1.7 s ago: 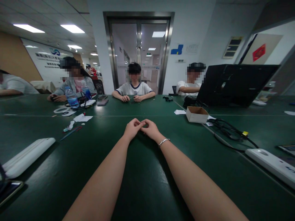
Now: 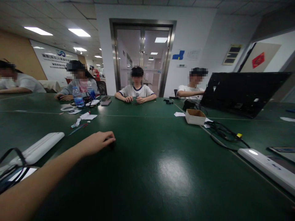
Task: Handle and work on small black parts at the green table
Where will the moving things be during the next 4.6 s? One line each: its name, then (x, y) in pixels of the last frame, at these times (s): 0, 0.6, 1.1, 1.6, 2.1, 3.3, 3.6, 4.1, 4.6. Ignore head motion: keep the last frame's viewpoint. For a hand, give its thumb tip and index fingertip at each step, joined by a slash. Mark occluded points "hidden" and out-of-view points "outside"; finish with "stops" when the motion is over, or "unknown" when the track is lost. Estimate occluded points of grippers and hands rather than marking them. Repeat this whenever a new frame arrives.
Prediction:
small black plastic part with a silver tip: (112, 144) (143, 122) stops
left hand: (115, 140)/(114, 142) (143, 124)/(140, 122) (145, 123)/(144, 121) (143, 121)/(143, 119) (142, 121)/(143, 119) (142, 120)/(142, 122) (142, 119)/(142, 123) (142, 118)/(141, 125) (142, 118)/(140, 125)

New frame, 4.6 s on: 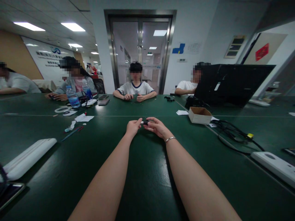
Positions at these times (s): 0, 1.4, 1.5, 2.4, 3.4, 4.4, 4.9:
left hand: (142, 118)/(140, 126) (144, 120)/(142, 125) (146, 122)/(144, 123) (143, 122)/(143, 120) (142, 121)/(143, 121) (143, 124)/(143, 120) (143, 121)/(144, 122)

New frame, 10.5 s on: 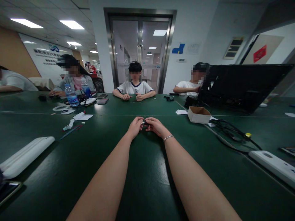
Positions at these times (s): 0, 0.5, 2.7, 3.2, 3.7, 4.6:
small black plastic part with a silver tip: (144, 124) (146, 121) hidden (162, 133) (153, 124) (151, 126)

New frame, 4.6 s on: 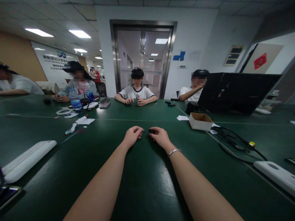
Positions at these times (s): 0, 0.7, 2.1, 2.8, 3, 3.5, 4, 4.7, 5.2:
small black plastic part with a silver tip: (152, 131) (147, 129) stops
left hand: (143, 128)/(143, 129) (143, 129)/(143, 128) (144, 127)/(143, 133) (142, 125)/(142, 135) (141, 125)/(141, 135) (143, 126)/(144, 126) stops
right hand: (151, 134)/(149, 129) (149, 134)/(149, 126) (149, 132)/(149, 126) (148, 132)/(148, 126) (148, 133)/(148, 127) (149, 128)/(150, 128) (149, 130)/(149, 128) stops

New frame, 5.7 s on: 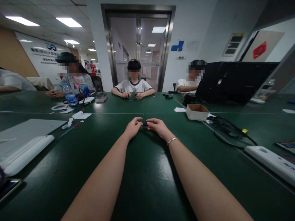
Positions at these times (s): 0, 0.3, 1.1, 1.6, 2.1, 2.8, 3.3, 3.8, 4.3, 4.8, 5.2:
right hand: (146, 125)/(146, 122) (146, 127)/(146, 122) (144, 125)/(145, 119) (144, 124)/(146, 116) (145, 124)/(148, 114) (145, 122)/(145, 119) (145, 124)/(145, 119) (146, 121)/(146, 121) stops

